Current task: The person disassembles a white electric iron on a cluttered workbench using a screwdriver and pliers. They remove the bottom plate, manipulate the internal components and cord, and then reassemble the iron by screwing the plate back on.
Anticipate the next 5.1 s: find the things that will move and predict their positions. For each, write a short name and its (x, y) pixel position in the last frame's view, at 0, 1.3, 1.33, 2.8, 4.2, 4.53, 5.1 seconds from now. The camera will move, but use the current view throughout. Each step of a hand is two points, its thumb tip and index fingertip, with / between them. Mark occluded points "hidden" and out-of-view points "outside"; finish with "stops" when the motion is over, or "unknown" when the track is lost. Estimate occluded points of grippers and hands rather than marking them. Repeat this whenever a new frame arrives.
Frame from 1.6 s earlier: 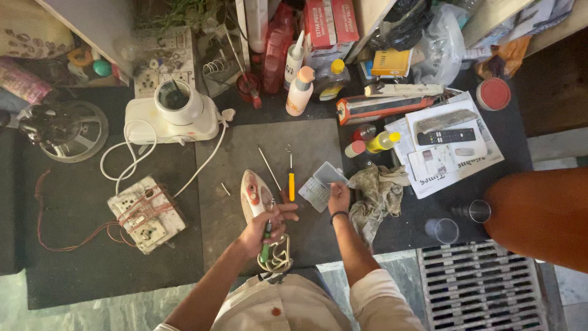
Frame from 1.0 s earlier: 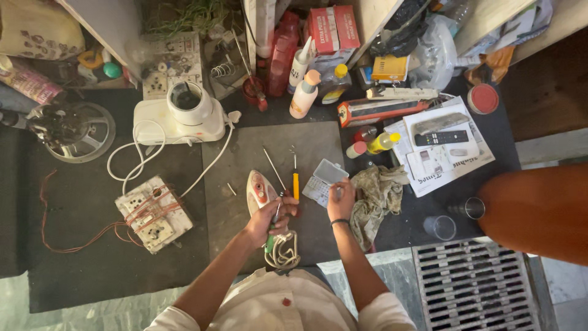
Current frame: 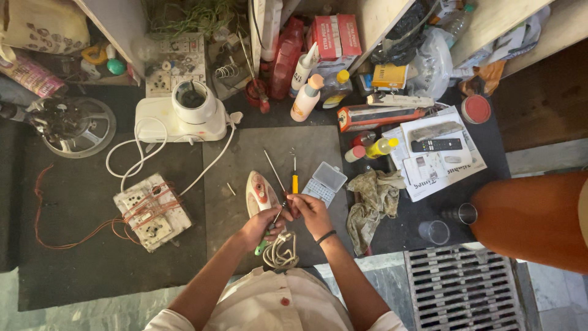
white and pink electric iron: (263, 203) (263, 203) (263, 203) (272, 208) (274, 210) (276, 210) (266, 210)
green-handled screwdriver: (271, 229) (271, 232) (271, 232) (286, 192) (276, 183) (269, 187) (259, 184)
left hand: (279, 208)/(288, 221) (281, 214)/(288, 227) (281, 214)/(288, 227) (262, 202)/(255, 194) (271, 203)/(262, 193) (270, 200)/(261, 189) (266, 186)/(265, 176)
right hand: (296, 199)/(288, 199) (294, 203)/(289, 204) (293, 203)/(289, 204) (294, 197)/(294, 191) (274, 182)/(279, 181) (271, 190)/(274, 187) (268, 190)/(269, 189)

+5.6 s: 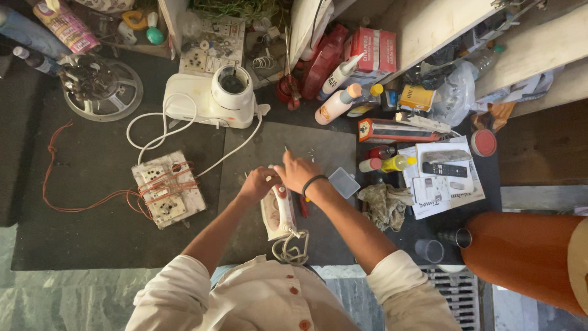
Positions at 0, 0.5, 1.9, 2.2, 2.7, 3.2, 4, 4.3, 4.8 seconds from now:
right hand: (275, 166)/(289, 160) (281, 176)/(288, 175) (290, 174)/(292, 176) (287, 175)/(286, 174) (285, 173)/(284, 171) (280, 172)/(288, 169) (286, 179)/(285, 178) (286, 175)/(280, 175) (285, 172)/(287, 172)

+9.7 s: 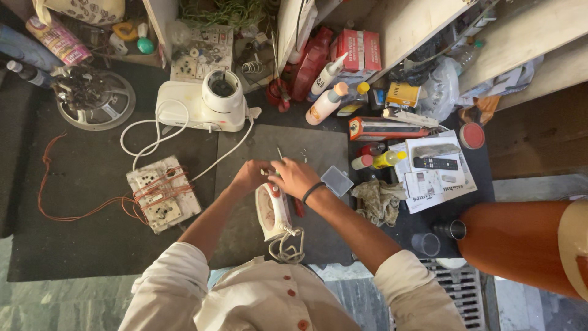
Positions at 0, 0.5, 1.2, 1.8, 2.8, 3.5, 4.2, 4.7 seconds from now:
left hand: (273, 179)/(274, 169) (273, 179)/(274, 169) (276, 181)/(273, 171) (274, 180)/(275, 171) (268, 188)/(264, 187) (270, 187)/(270, 193) stops
right hand: (273, 177)/(276, 168) (273, 178)/(276, 166) (275, 177)/(283, 173) (277, 175)/(283, 174) (279, 173)/(293, 181) (281, 173)/(284, 174) (287, 173)/(287, 174) (271, 175)/(271, 172)

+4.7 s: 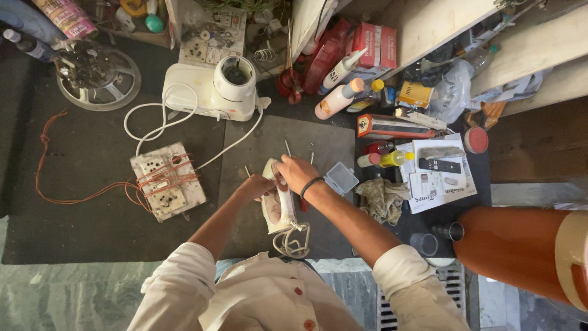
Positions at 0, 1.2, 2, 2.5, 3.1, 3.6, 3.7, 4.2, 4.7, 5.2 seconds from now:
green-handled screwdriver: (281, 170) (284, 171) (290, 172) (285, 172) (287, 171) (283, 172) (284, 172) (285, 170) (282, 171) (304, 153)
left hand: (275, 182)/(273, 189) (277, 183)/(274, 190) (277, 182)/(275, 189) (276, 183)/(274, 189) (276, 182)/(274, 189) (276, 183)/(274, 190) (276, 184)/(273, 190) (275, 183)/(273, 189) (275, 183)/(273, 190) (271, 180)/(283, 173)
right hand: (281, 173)/(281, 169) (290, 171)/(286, 171) (289, 182)/(301, 179) (291, 177)/(291, 176) (291, 175)/(292, 172) (287, 172)/(288, 174) (286, 172)/(286, 173) (288, 171)/(289, 169) (287, 172)/(284, 172) (311, 157)/(310, 156)

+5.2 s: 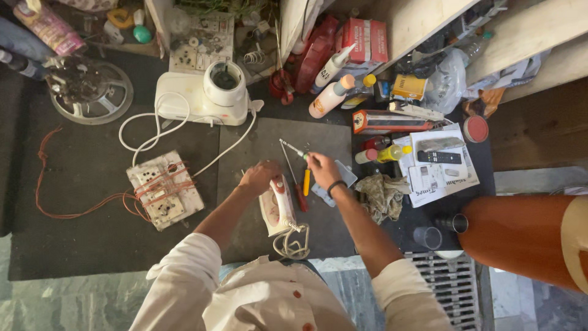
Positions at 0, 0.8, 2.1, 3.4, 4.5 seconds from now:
green-handled screwdriver: (300, 153) (296, 169) (284, 176) (282, 168) (282, 168)
left hand: (269, 182)/(280, 174) (273, 179)/(279, 177) (269, 180)/(276, 174) (265, 184)/(264, 182) (268, 184)/(265, 182)
right hand: (307, 156)/(306, 156) (303, 176)/(298, 177) (272, 199)/(288, 181) (285, 178)/(290, 184) (285, 180)/(282, 184)

